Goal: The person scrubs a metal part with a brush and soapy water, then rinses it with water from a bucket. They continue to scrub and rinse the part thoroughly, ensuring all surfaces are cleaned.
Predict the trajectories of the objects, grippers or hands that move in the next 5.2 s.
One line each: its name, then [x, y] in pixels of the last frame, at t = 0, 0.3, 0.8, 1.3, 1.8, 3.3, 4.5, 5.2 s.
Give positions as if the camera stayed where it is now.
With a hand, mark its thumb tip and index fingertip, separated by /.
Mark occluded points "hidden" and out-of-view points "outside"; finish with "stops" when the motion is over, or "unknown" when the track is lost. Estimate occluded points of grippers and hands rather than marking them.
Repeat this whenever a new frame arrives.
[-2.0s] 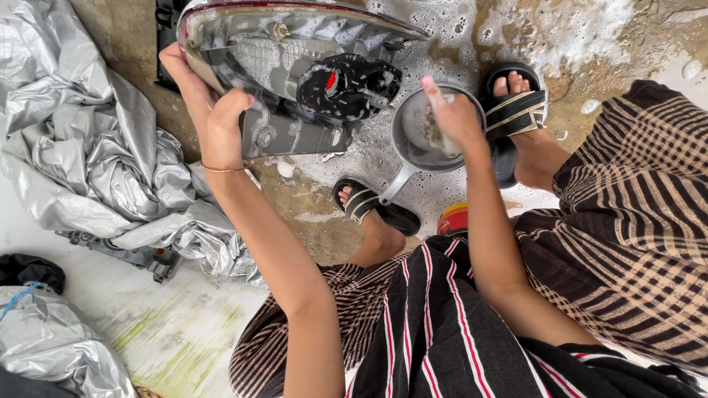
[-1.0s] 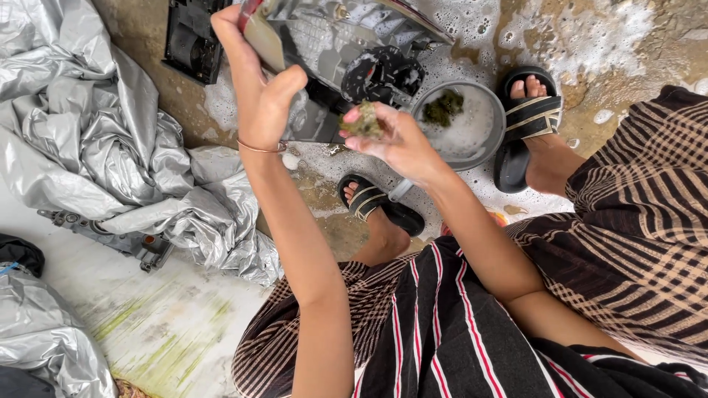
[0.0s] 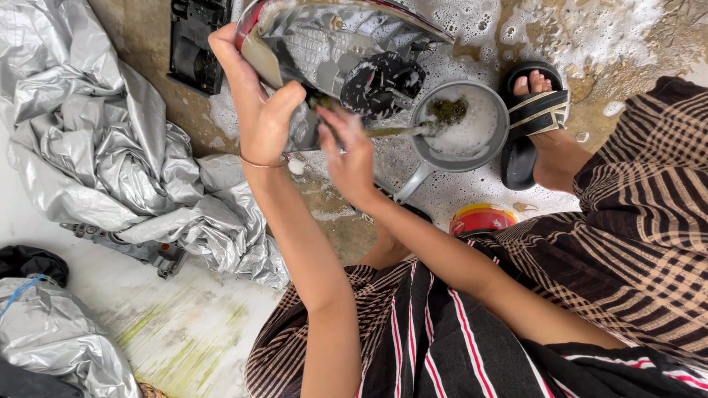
grey vehicle lamp housing with red rim: [343, 64] [346, 67] [346, 70] [357, 78] [357, 77] [345, 67] [351, 75] [356, 79]
left hand: [293, 87]/[253, 38] [303, 102]/[260, 42] [315, 110]/[270, 52] [313, 118]/[280, 54] [323, 116]/[289, 53] [314, 94]/[270, 4] [316, 107]/[283, 40] [320, 113]/[284, 47]
right hand: [322, 129]/[318, 107] [336, 124]/[334, 111] [323, 156]/[331, 111] [316, 149]/[330, 125] [328, 147]/[334, 145] [325, 141]/[328, 125] [327, 141]/[327, 127] [327, 145]/[330, 137]

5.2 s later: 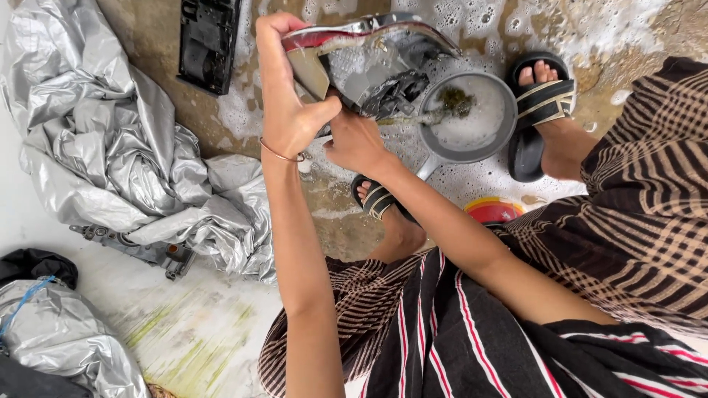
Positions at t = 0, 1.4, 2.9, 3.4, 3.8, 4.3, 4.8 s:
grey vehicle lamp housing with red rim: [368, 66] [359, 62] [352, 62] [352, 66] [354, 63] [351, 70] [351, 80]
green scouring pad: hidden [368, 141] [327, 116] hidden hidden hidden hidden
left hand: [333, 101]/[301, 35] [324, 81]/[293, 14] [322, 86]/[290, 19] [321, 88]/outside [320, 84]/outside [316, 78]/[286, 10] [320, 83]/[291, 23]
right hand: [334, 142]/[337, 134] [381, 143]/[368, 132] [338, 119]/[338, 90] [333, 127]/[323, 131] [327, 114]/[325, 125] [320, 127]/[325, 84] [334, 112]/[328, 84]

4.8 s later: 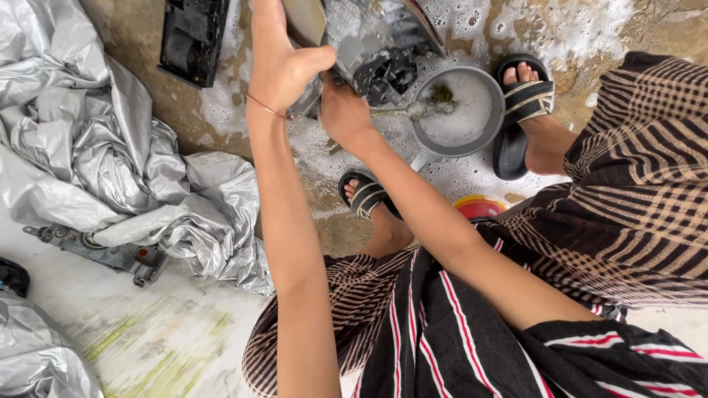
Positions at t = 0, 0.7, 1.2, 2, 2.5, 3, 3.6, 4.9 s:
grey vehicle lamp housing with red rim: [363, 46] [360, 45] [359, 47] [366, 42] [362, 47] [364, 45] [367, 42] [370, 62]
green scouring pad: hidden [336, 103] [337, 108] [338, 118] hidden hidden [377, 141] [404, 44]
left hand: [330, 50]/outside [334, 54]/outside [336, 58]/outside [340, 55]/outside [341, 61]/outside [344, 65]/outside [352, 65]/outside [367, 91]/[332, 27]
right hand: [332, 99]/[325, 70] [336, 92]/[333, 82] [330, 82]/[331, 94] [344, 76]/[334, 79] [337, 110]/[337, 98] [344, 117]/[344, 110] [369, 138]/[376, 146] [403, 52]/[406, 37]

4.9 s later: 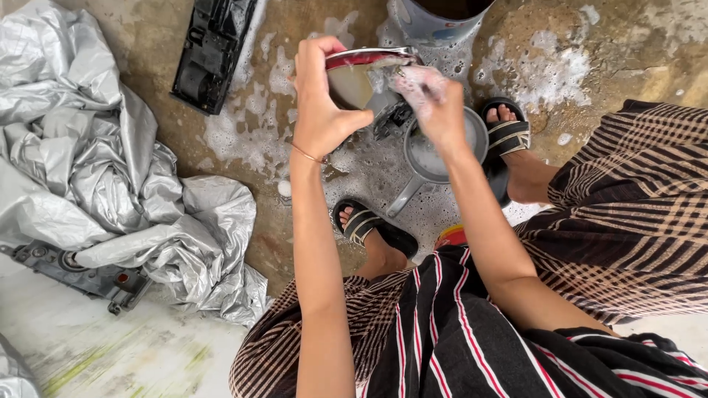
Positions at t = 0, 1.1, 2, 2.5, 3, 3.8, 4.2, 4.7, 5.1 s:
grey vehicle lamp housing with red rim: [374, 88] [373, 95] [372, 83] [368, 65] [365, 63] [363, 62] [364, 57] [368, 70] [360, 72]
green scouring pad: [400, 81] [405, 93] [394, 104] hidden hidden [369, 121] [374, 110] [393, 118] [377, 45]
left hand: [370, 113]/[343, 58] [376, 121]/[348, 71] [377, 113]/[343, 65] [376, 96]/[337, 49] [370, 87]/[329, 43] [374, 81]/[328, 40] [373, 79]/[325, 39] [363, 80]/[317, 38] [364, 86]/[319, 43]
right hand: [399, 87]/[402, 75] [416, 104]/[398, 84] [406, 119]/[391, 118] [404, 103]/[386, 95] [409, 96]/[382, 96] [369, 131]/[368, 135] [362, 117]/[369, 130] [389, 121]/[387, 124] [398, 55]/[376, 44]

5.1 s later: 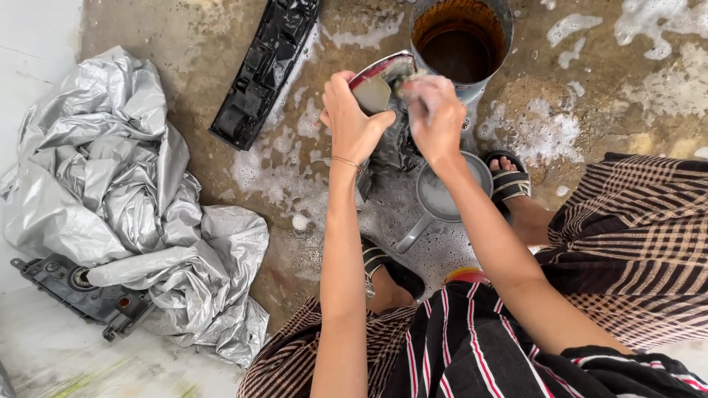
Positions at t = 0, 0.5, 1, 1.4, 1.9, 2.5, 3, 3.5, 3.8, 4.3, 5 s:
grey vehicle lamp housing with red rim: [389, 108] [389, 105] [388, 102] [389, 104] [385, 100] [390, 103] [385, 103] [385, 108] [382, 111] [380, 115] [367, 115]
green scouring pad: [404, 90] [411, 86] [404, 98] [404, 102] [406, 63] [452, 164] [447, 179] [445, 189] [452, 187] [453, 182] [385, 197]
dark green scouring pad clump: hidden hidden hidden hidden hidden hidden hidden [433, 185] [457, 181] [453, 182] hidden
left hand: [391, 119]/[357, 84] [391, 116]/[358, 82] [390, 117]/[356, 81] [393, 115]/[357, 81] [392, 116]/[355, 79] [381, 109]/[350, 73] [370, 103]/[344, 71] [363, 101]/[341, 68] [360, 101]/[338, 61] [358, 104]/[336, 78] [354, 98]/[320, 64]
right hand: [421, 98]/[403, 88] [419, 102]/[409, 89] [417, 109]/[403, 92] [413, 112]/[402, 107] [406, 70]/[399, 70] [451, 139]/[443, 158] [445, 178]/[447, 180] [439, 180]/[432, 185] [464, 149]/[434, 165] [459, 148]/[451, 170] [381, 197]/[379, 185]

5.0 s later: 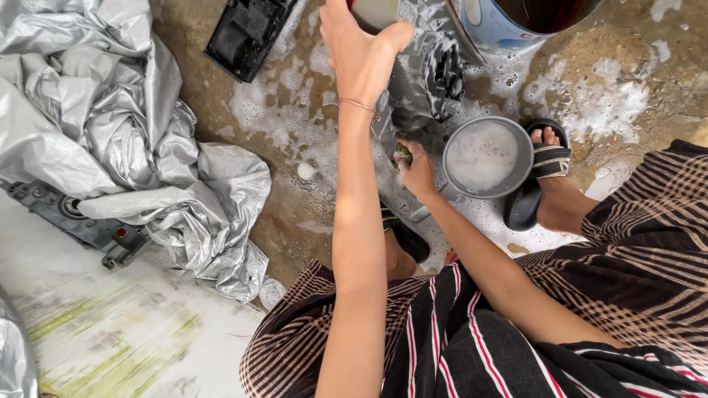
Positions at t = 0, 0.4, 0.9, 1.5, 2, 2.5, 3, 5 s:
grey vehicle lamp housing with red rim: [412, 66] [413, 69] [411, 64] [416, 58] [422, 38] [423, 32] [411, 39] [381, 88]
green scouring pad: [403, 156] [411, 151] [406, 151] [416, 153] [401, 87] [407, 116] [402, 120] hidden
left hand: [400, 41]/outside [404, 36]/outside [401, 36]/outside [401, 37]/outside [406, 35]/outside [405, 32]/outside [401, 32]/outside [396, 3]/[362, 11]
right hand: [399, 156]/[398, 141] [421, 156]/[410, 149] [415, 159]/[410, 147] [439, 143]/[430, 133] [396, 127]/[393, 111] [404, 137]/[400, 120] [400, 125]/[397, 117] [394, 38]/[398, 26]

